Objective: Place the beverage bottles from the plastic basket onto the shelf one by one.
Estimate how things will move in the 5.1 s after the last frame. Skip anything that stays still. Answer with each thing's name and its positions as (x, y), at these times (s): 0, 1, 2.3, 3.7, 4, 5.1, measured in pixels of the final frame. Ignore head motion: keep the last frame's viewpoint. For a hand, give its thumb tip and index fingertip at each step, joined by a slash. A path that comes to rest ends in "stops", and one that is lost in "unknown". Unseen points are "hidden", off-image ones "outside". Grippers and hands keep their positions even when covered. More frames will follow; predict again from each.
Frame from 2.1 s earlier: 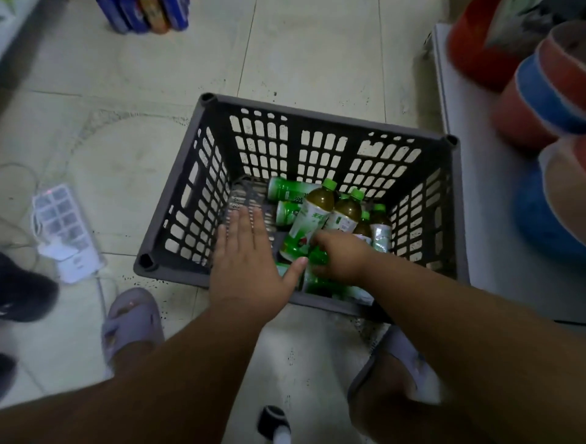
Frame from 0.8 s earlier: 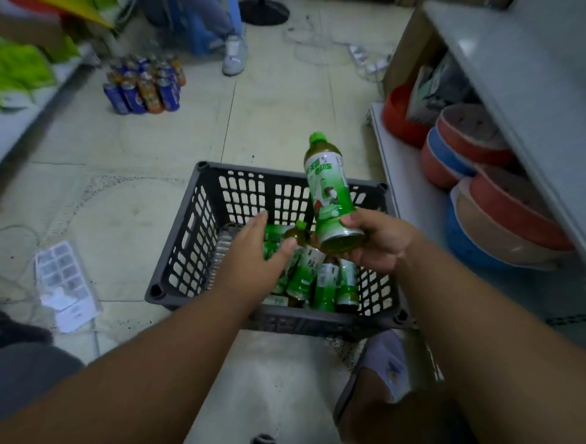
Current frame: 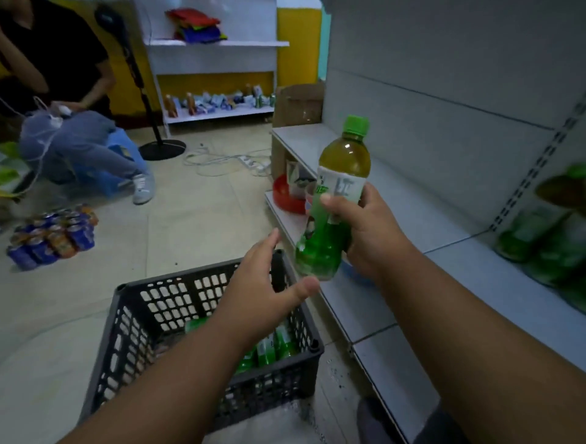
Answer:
green tea bottle with green cap: (333, 200) outside outside stops
green tea bottle with green cap: (220, 337) (220, 337) (220, 337) (220, 337) (218, 341) (225, 325)
left hand: (321, 276)/(279, 221) outside outside (217, 338)/(174, 322) (213, 340)/(172, 324) (208, 337)/(176, 323)
right hand: (316, 203)/(326, 184) outside outside (235, 335)/(235, 318) (214, 331)/(222, 312) (212, 303)/(221, 307)

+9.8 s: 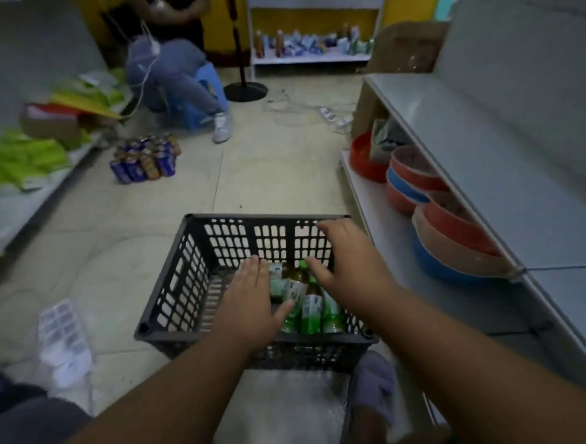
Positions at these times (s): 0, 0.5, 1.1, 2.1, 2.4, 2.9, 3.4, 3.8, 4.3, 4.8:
green tea bottle with green cap: (295, 295) (285, 289) (289, 294) (361, 211) (549, 233) hidden hidden hidden hidden hidden
left hand: (293, 293)/(262, 251) (281, 297)/(251, 272) (281, 294)/(251, 268) (353, 292)/(315, 212) (483, 346)/(437, 238) outside unknown
right hand: (307, 257)/(316, 223) (286, 277)/(287, 261) (280, 285)/(303, 278) (329, 182)/(360, 155) (483, 188)/(529, 133) outside unknown

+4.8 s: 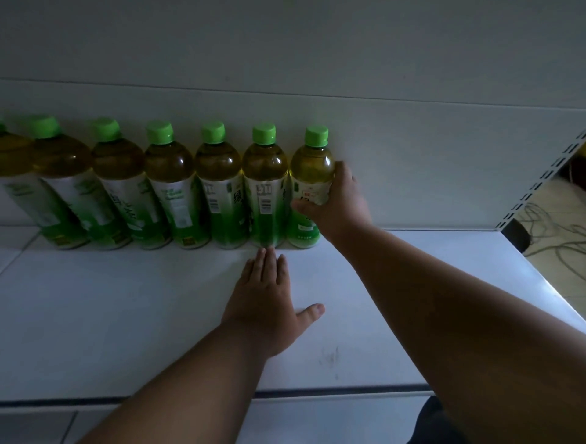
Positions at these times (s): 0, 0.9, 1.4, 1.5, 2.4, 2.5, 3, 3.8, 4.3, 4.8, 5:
left hand: (321, 303)/(281, 245) outside unknown
right hand: (294, 204)/(324, 175) outside unknown

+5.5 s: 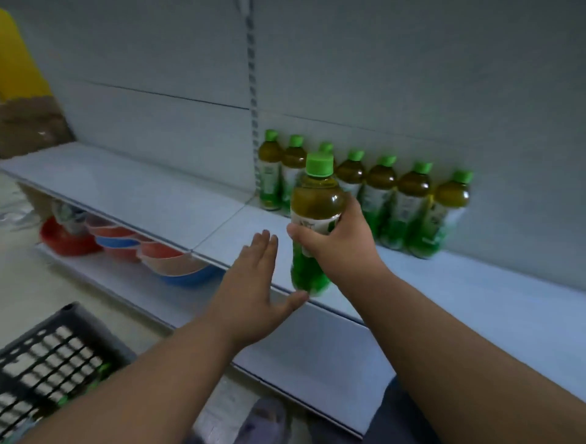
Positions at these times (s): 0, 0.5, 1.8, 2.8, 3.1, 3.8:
green tea bottle with green cap: (314, 225) (459, 235) (478, 221) hidden hidden hidden
left hand: (311, 288)/(273, 224) (423, 297)/(405, 246) (430, 303)/(411, 257) outside outside outside
right hand: (285, 226)/(314, 200) (431, 233)/(466, 222) (457, 229)/(490, 220) outside/(2, 362) outside outside

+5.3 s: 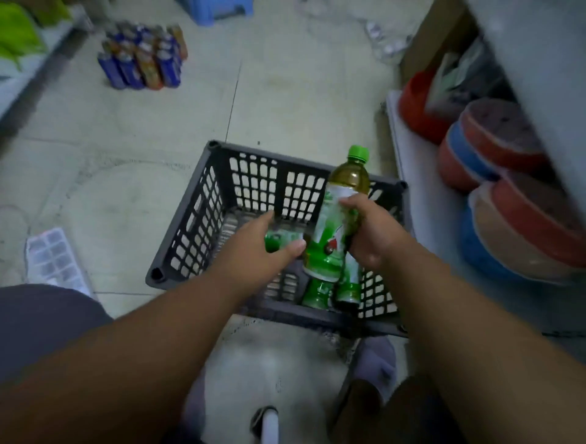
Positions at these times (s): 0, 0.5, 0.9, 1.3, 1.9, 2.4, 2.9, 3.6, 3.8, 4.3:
green tea bottle with green cap: (336, 215) outside hidden hidden hidden hidden hidden hidden hidden hidden
left hand: (305, 243)/(274, 205) outside/(578, 263) outside unknown
right hand: (336, 202)/(326, 204) outside unknown

